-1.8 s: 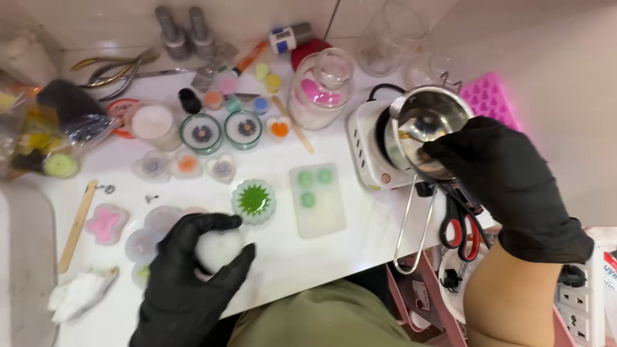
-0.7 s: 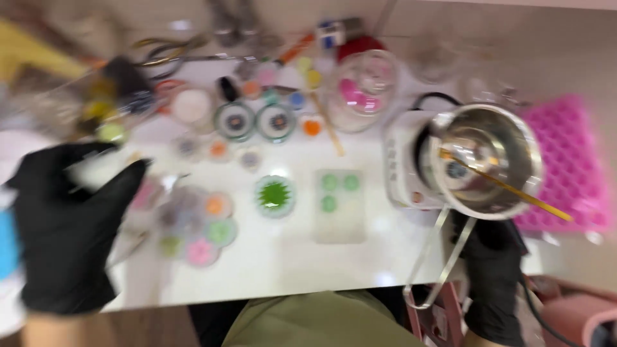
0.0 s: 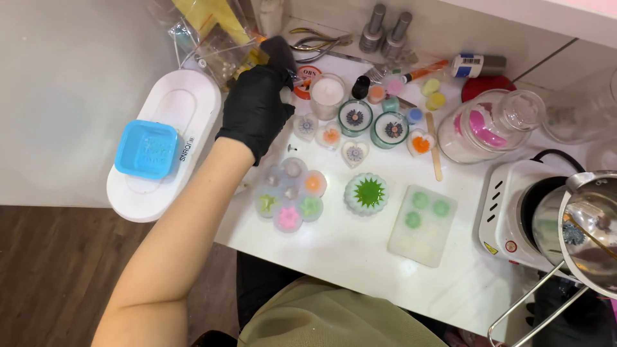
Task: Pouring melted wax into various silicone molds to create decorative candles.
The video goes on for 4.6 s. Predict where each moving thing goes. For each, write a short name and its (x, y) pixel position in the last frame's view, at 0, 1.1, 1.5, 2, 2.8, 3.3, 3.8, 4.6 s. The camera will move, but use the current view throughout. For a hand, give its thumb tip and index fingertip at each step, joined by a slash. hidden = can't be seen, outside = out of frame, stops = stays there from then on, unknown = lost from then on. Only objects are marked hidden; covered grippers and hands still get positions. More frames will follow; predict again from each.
green-rimmed glass candle: (390, 130) (390, 130) (395, 131) (399, 137) (398, 157) (443, 189) (502, 237) (506, 244)
dark blue wax flower: (393, 129) (393, 129) hidden hidden (398, 156) (449, 192) (511, 240) (521, 249)
left hand: (289, 109)/(289, 78) (356, 132)/(372, 108) (384, 152)/(403, 115) (389, 160)/(405, 119) (398, 187)/(408, 144) (440, 222)/(454, 164) (500, 274)/(531, 212) (500, 274)/(538, 213)
right hand: (442, 214)/(446, 207) (479, 228)/(496, 215) (541, 287)/(568, 278) (533, 289)/(558, 289) (524, 287)/(553, 287) (533, 291)/(539, 287) (565, 304)/(616, 269) (511, 266)/(530, 236)

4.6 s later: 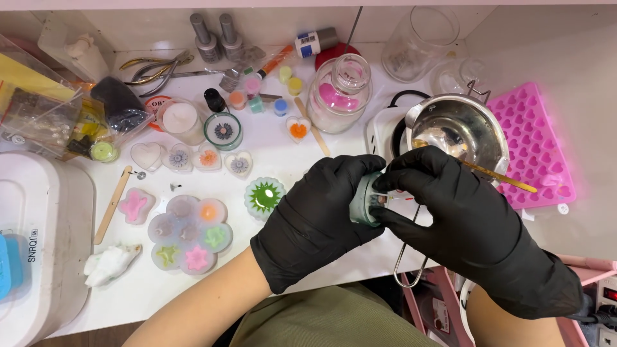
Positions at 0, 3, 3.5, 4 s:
green-rimmed glass candle: (367, 200) (267, 133) stops
green-rimmed glass candle: (223, 131) hidden (261, 146) (337, 196)
dark blue wax flower: (223, 131) hidden (267, 148) (341, 191)
left hand: (378, 226)/(379, 162) (249, 139)/(219, 109) (285, 175)/(257, 116) (343, 210)/(332, 160)

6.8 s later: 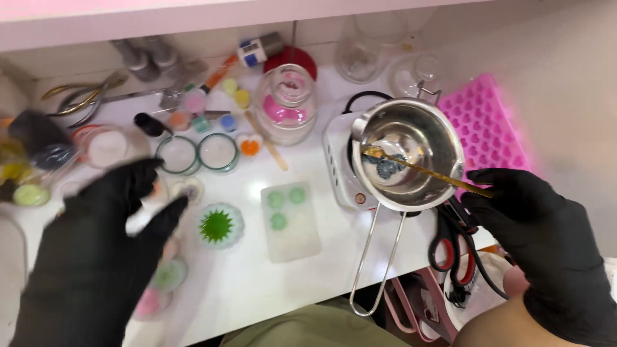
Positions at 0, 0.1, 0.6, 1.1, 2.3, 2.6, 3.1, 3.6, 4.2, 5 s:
long gold spoon: hidden (430, 175) (421, 163) (473, 165) (448, 187) (444, 187) (454, 173) (467, 161) (464, 179) (469, 174)
left hand: (188, 209)/(160, 168) (203, 234)/(184, 198) (262, 270)/(264, 229) (249, 266)/(246, 231) (244, 268)/(239, 234) (243, 271)/(241, 234) (240, 273)/(235, 235) (239, 274)/(235, 234) (246, 275)/(243, 235) (247, 276)/(244, 238)

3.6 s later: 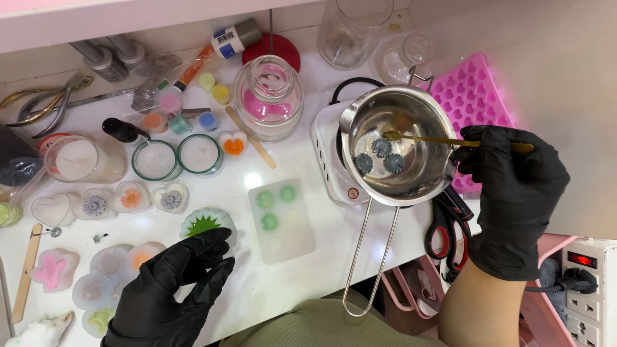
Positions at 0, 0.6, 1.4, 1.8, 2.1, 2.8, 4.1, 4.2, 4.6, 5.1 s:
long gold spoon: (458, 142) (456, 161) (460, 156) (458, 157) (448, 174) (442, 158) (450, 139) (449, 135) (446, 133) (439, 151)
left hand: (225, 275)/(217, 234) (232, 275)/(226, 234) (234, 277)/(228, 237) (235, 278)/(231, 239) (235, 277)/(233, 238) (236, 279)/(231, 239) (348, 261)/(379, 244) (352, 260)/(382, 242) (364, 273)/(389, 256) (358, 271)/(385, 258)
right hand: (493, 136)/(488, 136) (501, 146)/(485, 153) (488, 155)/(490, 152) (500, 144)/(482, 150) (487, 163)/(486, 159) (485, 149)/(471, 150) (474, 146)/(479, 142) (476, 144)/(483, 139) (469, 141)/(479, 133) (460, 153)/(468, 150)

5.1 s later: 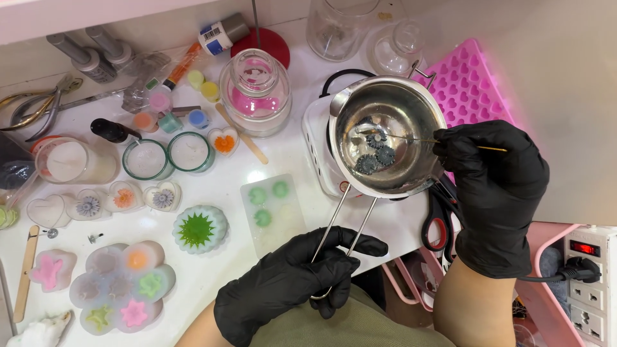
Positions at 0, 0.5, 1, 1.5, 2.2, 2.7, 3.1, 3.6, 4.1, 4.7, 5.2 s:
long gold spoon: (434, 142) (425, 140) (428, 139) (424, 142) (418, 143) (419, 147) (418, 146) (424, 156) (452, 146) (448, 161) (444, 153)
right hand: (455, 143)/(463, 140) (443, 144)/(452, 141) (447, 144)/(456, 141) (444, 146)/(457, 143) (444, 149)/(455, 143) (444, 148)/(451, 143) (446, 145)/(446, 141) (453, 155)/(459, 148) (473, 145)/(483, 139) (457, 162)/(462, 162) (463, 152)/(471, 146)

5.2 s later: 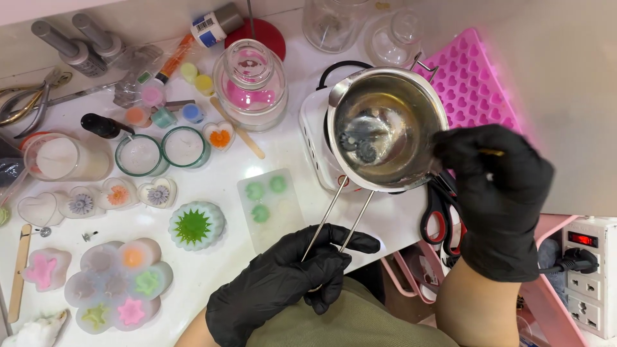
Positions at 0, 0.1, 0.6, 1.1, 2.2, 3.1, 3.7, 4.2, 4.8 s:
long gold spoon: (443, 147) (429, 160) (428, 155) (441, 141) (428, 160) (448, 132) (445, 153) (428, 148) (436, 151)
left hand: (344, 260)/(372, 248) (343, 258)/(371, 247) (311, 217)/(355, 225) (298, 207)/(347, 220) (305, 212)/(346, 225) (302, 210)/(346, 232) (300, 213)/(345, 232) stops
right hand: (464, 146)/(472, 140) (456, 162)/(462, 153) (456, 151)/(457, 144) (459, 136)/(454, 137) (453, 157)/(457, 152) (492, 116)/(478, 115) (493, 132)/(482, 140) (450, 154)/(456, 152) (449, 157)/(468, 159)

